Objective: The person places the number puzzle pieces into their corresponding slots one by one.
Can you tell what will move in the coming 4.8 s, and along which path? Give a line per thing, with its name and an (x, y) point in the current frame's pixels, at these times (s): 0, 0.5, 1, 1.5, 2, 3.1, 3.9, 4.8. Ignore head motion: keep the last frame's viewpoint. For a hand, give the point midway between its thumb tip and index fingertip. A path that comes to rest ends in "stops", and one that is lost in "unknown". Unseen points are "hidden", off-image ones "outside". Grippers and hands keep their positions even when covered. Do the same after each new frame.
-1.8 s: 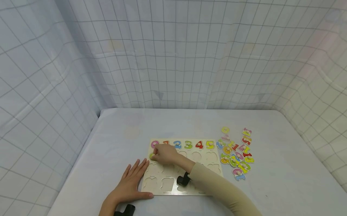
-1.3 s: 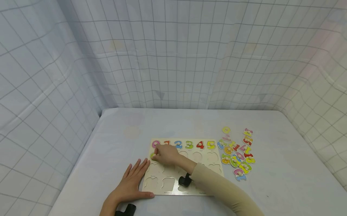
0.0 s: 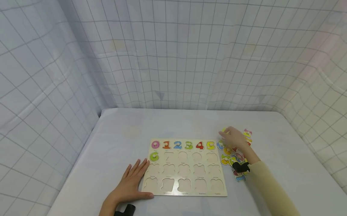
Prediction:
pink number 7 puzzle piece: (226, 139) (226, 139) (225, 139) (202, 139) (174, 151) (168, 156) stops
right hand: (216, 133) (222, 139) (221, 138) (198, 141) (170, 151) (165, 155) (165, 155) (218, 129)

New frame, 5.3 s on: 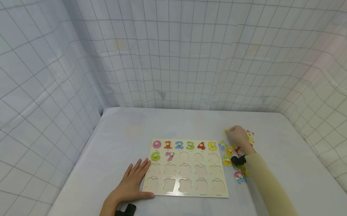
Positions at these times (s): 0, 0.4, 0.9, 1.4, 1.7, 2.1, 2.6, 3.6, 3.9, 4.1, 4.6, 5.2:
yellow number 8 puzzle piece: (227, 131) (227, 131) (208, 136) (188, 153) (184, 156) stops
orange number 9 puzzle piece: (229, 151) (229, 151) (229, 151) (229, 151) (229, 151) (229, 151) (229, 151) (229, 151) (229, 151) (229, 151) (230, 149) (206, 155)
right hand: (223, 132) (222, 132) (204, 136) (183, 153) (179, 156) (178, 157) (178, 156) (218, 149) (222, 151) (223, 151) (225, 150) (201, 155)

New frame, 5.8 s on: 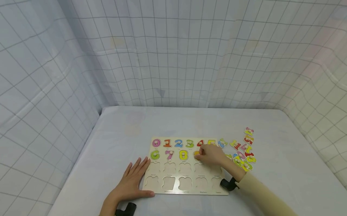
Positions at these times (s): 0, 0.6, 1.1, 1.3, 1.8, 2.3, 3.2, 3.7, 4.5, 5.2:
blue and pink number 20 puzzle piece: (241, 155) (241, 155) (241, 155) (241, 155) (241, 155) (241, 155) (240, 154) (234, 150) (231, 147) (231, 147)
right hand: (193, 156) (193, 156) (205, 148) (219, 142) (238, 149) (242, 153) (233, 155) (228, 152) (226, 147) (242, 142)

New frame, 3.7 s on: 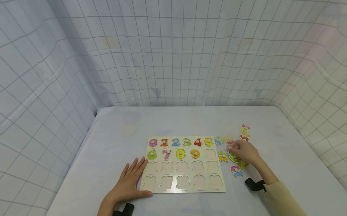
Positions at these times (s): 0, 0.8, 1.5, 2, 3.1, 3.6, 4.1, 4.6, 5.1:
blue and pink number 10 puzzle piece: (237, 171) (237, 171) (237, 171) (237, 171) (235, 170) (236, 170) (220, 156) (209, 153) (209, 153)
right hand: (225, 149) (223, 145) (238, 140) (245, 144) (230, 169) (230, 171) (216, 157) (204, 154) (204, 154)

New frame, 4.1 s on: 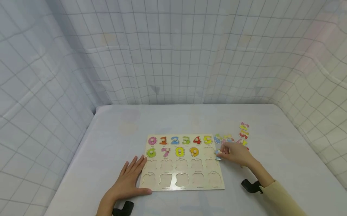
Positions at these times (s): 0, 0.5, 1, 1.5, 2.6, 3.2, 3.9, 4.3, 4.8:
blue and pink number 10 puzzle piece: (220, 154) (208, 151) stops
yellow and red number 11 puzzle piece: (228, 137) (228, 137) (228, 137) hidden (229, 137) (231, 131) (169, 154) (151, 166) (150, 165)
right hand: (215, 155) (203, 152) (203, 152) (216, 142) (224, 138) (224, 133) (165, 155) (146, 167) (145, 167)

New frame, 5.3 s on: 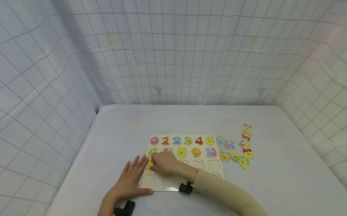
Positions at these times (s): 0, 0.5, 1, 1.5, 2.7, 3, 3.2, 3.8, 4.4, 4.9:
green and blue number 12 puzzle piece: (220, 140) (220, 140) (220, 140) hidden (220, 140) (220, 138) (221, 136) (206, 137) (169, 163) (167, 164)
right hand: (147, 167) (157, 163) (171, 164) (208, 145) (217, 141) (216, 139) (217, 136) (201, 138) (166, 163) (163, 164)

